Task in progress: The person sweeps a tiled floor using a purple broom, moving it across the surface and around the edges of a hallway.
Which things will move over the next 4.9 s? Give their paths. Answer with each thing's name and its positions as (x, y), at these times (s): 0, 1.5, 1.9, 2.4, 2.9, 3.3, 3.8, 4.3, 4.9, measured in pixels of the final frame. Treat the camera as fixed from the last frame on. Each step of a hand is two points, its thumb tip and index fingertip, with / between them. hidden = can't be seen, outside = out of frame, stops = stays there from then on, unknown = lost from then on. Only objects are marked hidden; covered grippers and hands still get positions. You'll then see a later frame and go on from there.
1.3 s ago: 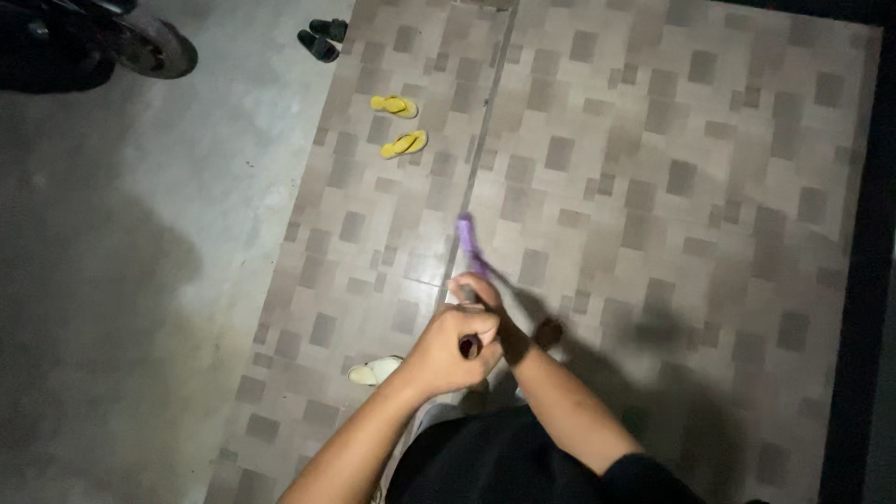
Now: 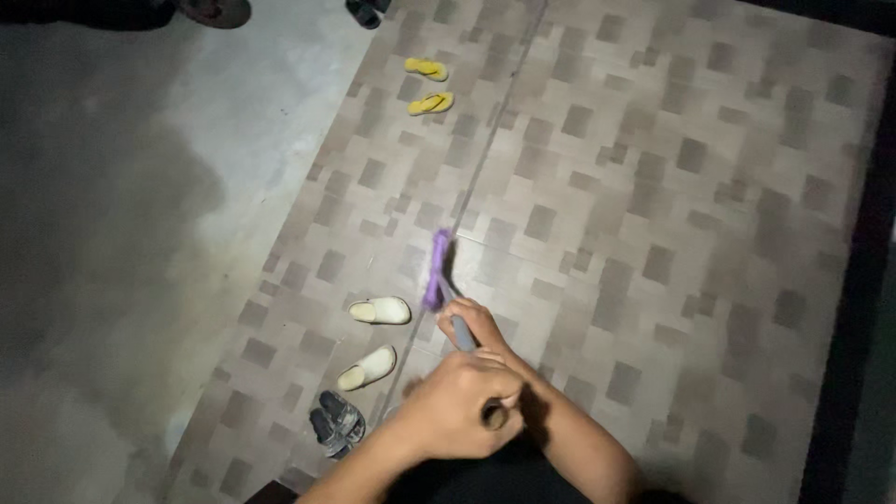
purple broom with gray handle: (449, 291) (613, 365) (544, 259) (661, 244) (533, 77) (668, 79) (652, 11) outside outside
left hand: (509, 410)/(485, 404) (560, 378)/(531, 377) (605, 335)/(583, 331) (602, 223)/(576, 219) (587, 64)/(572, 53) (612, 16)/(586, 19) outside outside outside
right hand: (448, 327)/(453, 325) (578, 354)/(584, 342) (521, 300)/(532, 274) (604, 257)/(607, 259) (512, 137)/(513, 139) (616, 137)/(612, 132) (596, 78)/(595, 86) (633, 41)/(634, 37) outside

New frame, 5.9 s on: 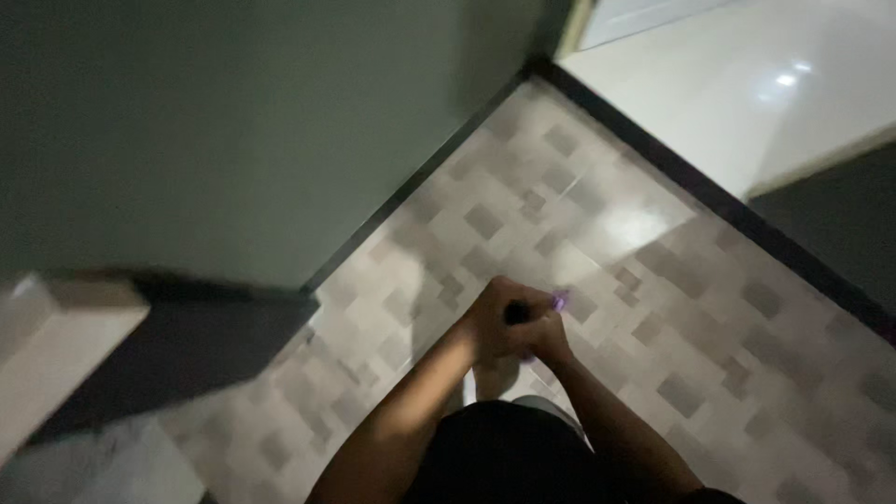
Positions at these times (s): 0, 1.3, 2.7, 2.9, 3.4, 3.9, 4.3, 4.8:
purple broom with gray handle: (543, 311) (494, 168) (600, 19) (637, 92) outside (767, 149) (847, 114) (822, 184)
left hand: (542, 326)/(539, 317) (443, 133)/(414, 125) outside outside outside (810, 62)/(803, 46) outside outside
right hand: (508, 327)/(512, 312) (468, 200)/(478, 206) (553, 81)/(556, 83) (589, 131)/(595, 137) (647, 68)/(649, 66) (688, 180)/(693, 185) (735, 147)/(742, 158) (726, 197)/(727, 205)

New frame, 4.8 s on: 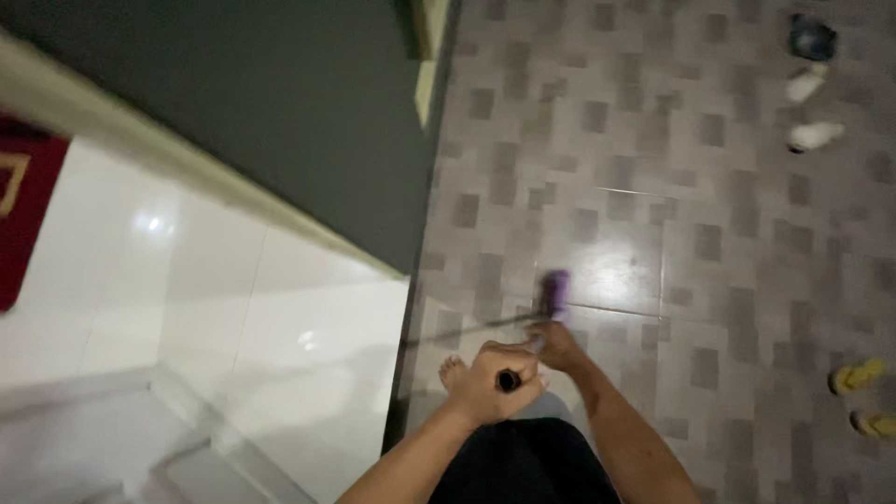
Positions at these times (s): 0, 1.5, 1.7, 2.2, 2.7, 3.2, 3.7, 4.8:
purple broom with gray handle: (546, 325) (576, 70) (524, 25) (618, 21) outside outside outside outside
left hand: (545, 382)/(518, 385) (618, 46)/(580, 42) (618, 5)/(585, 2) outside outside outside outside outside
right hand: (525, 348)/(529, 342) (526, 143)/(533, 142) (499, 110)/(506, 110) (584, 104)/(585, 103) outside/(549, 3) (637, 51)/(642, 57) outside outside

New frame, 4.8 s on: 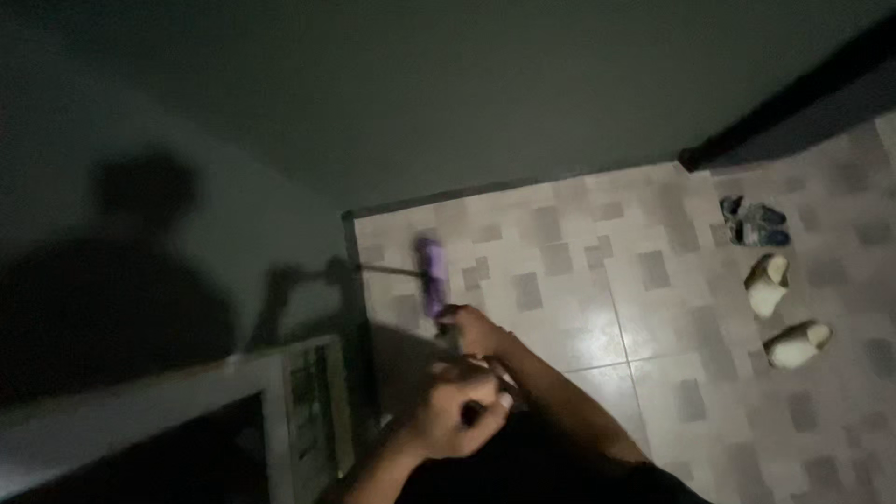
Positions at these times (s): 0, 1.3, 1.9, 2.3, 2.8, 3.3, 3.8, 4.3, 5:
purple broom with gray handle: (442, 314) (746, 135) (781, 117) outside (838, 364) outside (860, 462) outside outside
left hand: (503, 397)/(472, 410) (728, 117)/(700, 113) outside/(872, 96) outside outside outside outside outside outside
right hand: (445, 341)/(448, 330) (664, 187)/(679, 190) (701, 180)/(707, 179) (834, 189)/(843, 194) (762, 354)/(762, 362) (874, 294)/(859, 291) (762, 413)/(759, 417) outside outside

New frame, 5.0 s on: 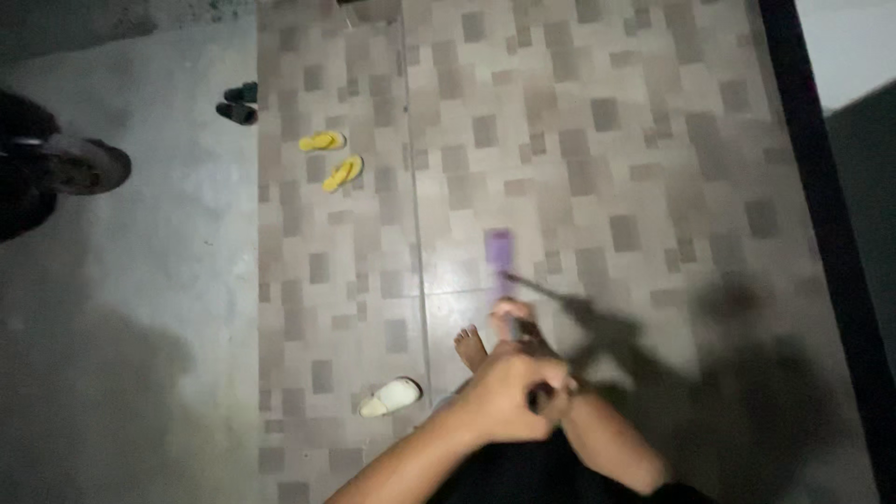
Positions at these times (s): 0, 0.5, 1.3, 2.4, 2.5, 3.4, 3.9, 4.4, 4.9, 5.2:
purple broom with gray handle: (510, 302) (552, 216) (522, 38) outside outside outside outside outside outside outside
left hand: (558, 388)/(543, 392) (499, 233)/(468, 239) (534, 1)/outside outside outside outside outside outside outside outside
right hand: (499, 331)/(506, 333) (535, 246)/(533, 247) (483, 113)/(495, 114) outside/(536, 2) outside outside outside outside outside outside

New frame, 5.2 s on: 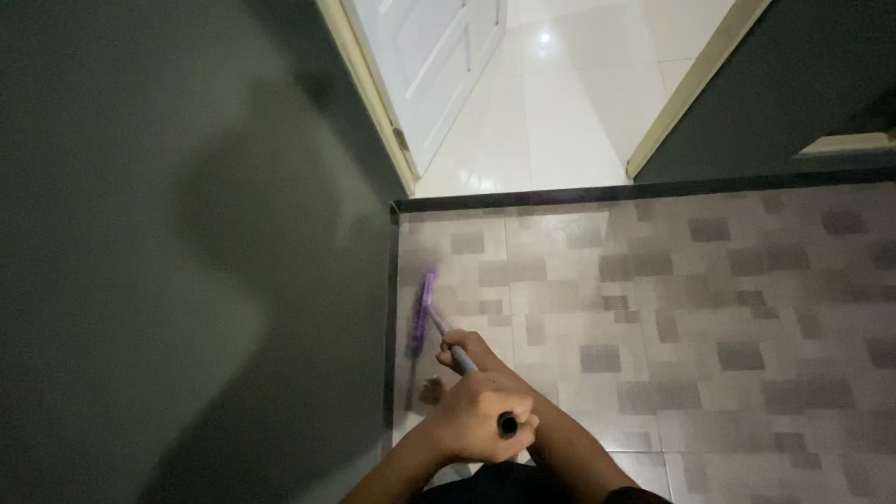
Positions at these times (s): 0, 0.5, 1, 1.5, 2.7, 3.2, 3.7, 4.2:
purple broom with gray handle: (445, 333) (545, 321) (445, 218) (589, 269) (598, 200) (593, 129) (639, 141) (678, 208)
left hand: (527, 423)/(499, 424) (488, 313)/(477, 318) (463, 240)/(437, 240) (529, 210)/(507, 213) (604, 100)/(584, 92) (595, 89)/(576, 82) (627, 41)/(607, 34) (694, 142)/(679, 134)
right hand: (441, 356)/(452, 356) (529, 337)/(536, 337) (453, 271)/(446, 258) (561, 289)/(570, 285) (564, 232)/(570, 237) (550, 171)/(561, 169) (588, 193)/(596, 192) (624, 233)/(628, 238)

